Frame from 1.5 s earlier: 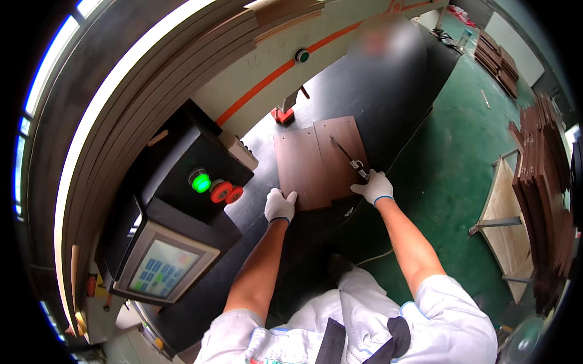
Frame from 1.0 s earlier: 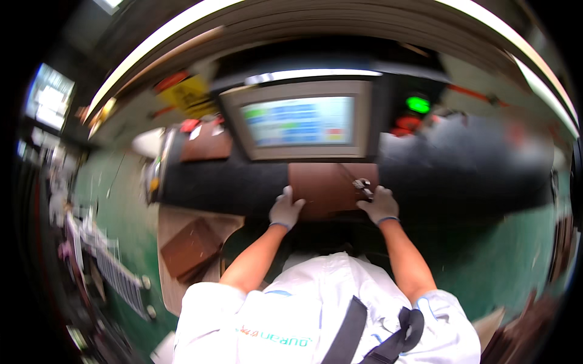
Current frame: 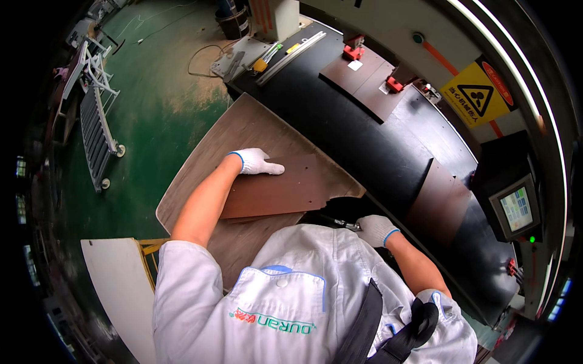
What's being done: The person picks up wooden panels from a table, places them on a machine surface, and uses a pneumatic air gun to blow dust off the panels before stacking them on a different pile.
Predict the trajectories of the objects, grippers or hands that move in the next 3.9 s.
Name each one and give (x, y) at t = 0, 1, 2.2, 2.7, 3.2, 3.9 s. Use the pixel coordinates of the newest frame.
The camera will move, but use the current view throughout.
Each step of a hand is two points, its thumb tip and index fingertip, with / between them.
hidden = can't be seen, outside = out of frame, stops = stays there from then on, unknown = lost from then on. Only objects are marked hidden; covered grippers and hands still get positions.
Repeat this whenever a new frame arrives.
air gun with long nozzle: (346, 225) (400, 244) (398, 219) (382, 220) (395, 223) (402, 216)
stack of brown wooden panels: (271, 191) (224, 189) (224, 168) stops
brown wooden panel: (271, 187) (221, 188) stops
left hand: (280, 171)/(267, 168) (235, 170)/(222, 157) (341, 121)/(342, 133) (360, 98)/(337, 74) (360, 91)/(332, 63) (359, 91)/(333, 63)
right hand: (352, 235)/(363, 233) (389, 251)/(388, 259) (391, 230)/(395, 237) (378, 232)/(379, 237) (385, 232)/(386, 238) (394, 221)/(392, 233)

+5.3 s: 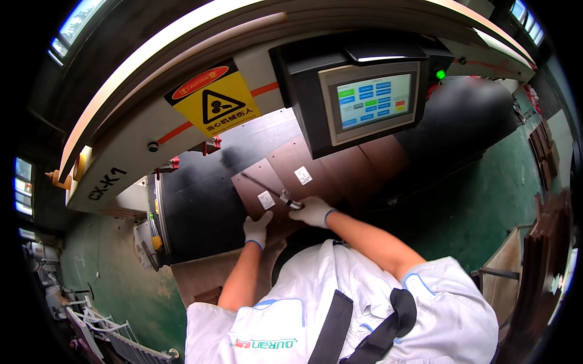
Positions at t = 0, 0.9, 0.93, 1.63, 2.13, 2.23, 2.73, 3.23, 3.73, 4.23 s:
air gun with long nozzle: (285, 197) (395, 155) (398, 155) (397, 151) (298, 253) (281, 264) (237, 252) (273, 210) (332, 167) (264, 184)
brown wooden panel with white label: (261, 193) (306, 187) (306, 188) (349, 170) (354, 162) stops
brown wooden panel with white label: (302, 173) (339, 180) (341, 180) (378, 157) (385, 151) stops
brown wooden panel: (224, 329) (224, 329) (224, 329) (224, 329) (229, 329) (231, 320) (226, 275) (251, 213) (297, 186) (233, 181)
brown wooden panel: hidden hidden hidden hidden hidden hidden (224, 249) (235, 221) (268, 206) (211, 189)
left hand: (269, 215)/(261, 215) (307, 203)/(294, 207) (307, 206)/(293, 210) (342, 196)/(326, 187) (226, 331)/(213, 340) (227, 322)/(212, 332) (223, 269)/(203, 281) (281, 244)/(248, 225) (288, 248)/(263, 228) (218, 216)/(210, 203)
right hand: (293, 213)/(301, 216) (392, 168)/(397, 165) (394, 168)/(399, 167) (392, 166)/(392, 160) (312, 258)/(320, 250) (294, 270)/(303, 264) (243, 266)/(248, 266) (282, 217)/(282, 207) (330, 187)/(329, 179) (277, 202)/(273, 170)

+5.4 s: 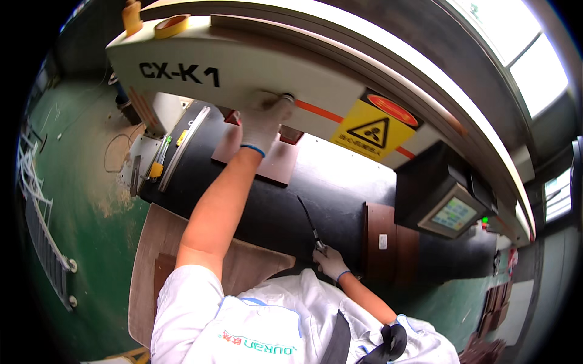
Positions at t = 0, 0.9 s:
air gun with long nozzle: (318, 240) (327, 249)
left hand: (290, 99)/(289, 103) (242, 231)/(243, 229)
right hand: (314, 251)/(317, 256) (323, 263)/(324, 265)

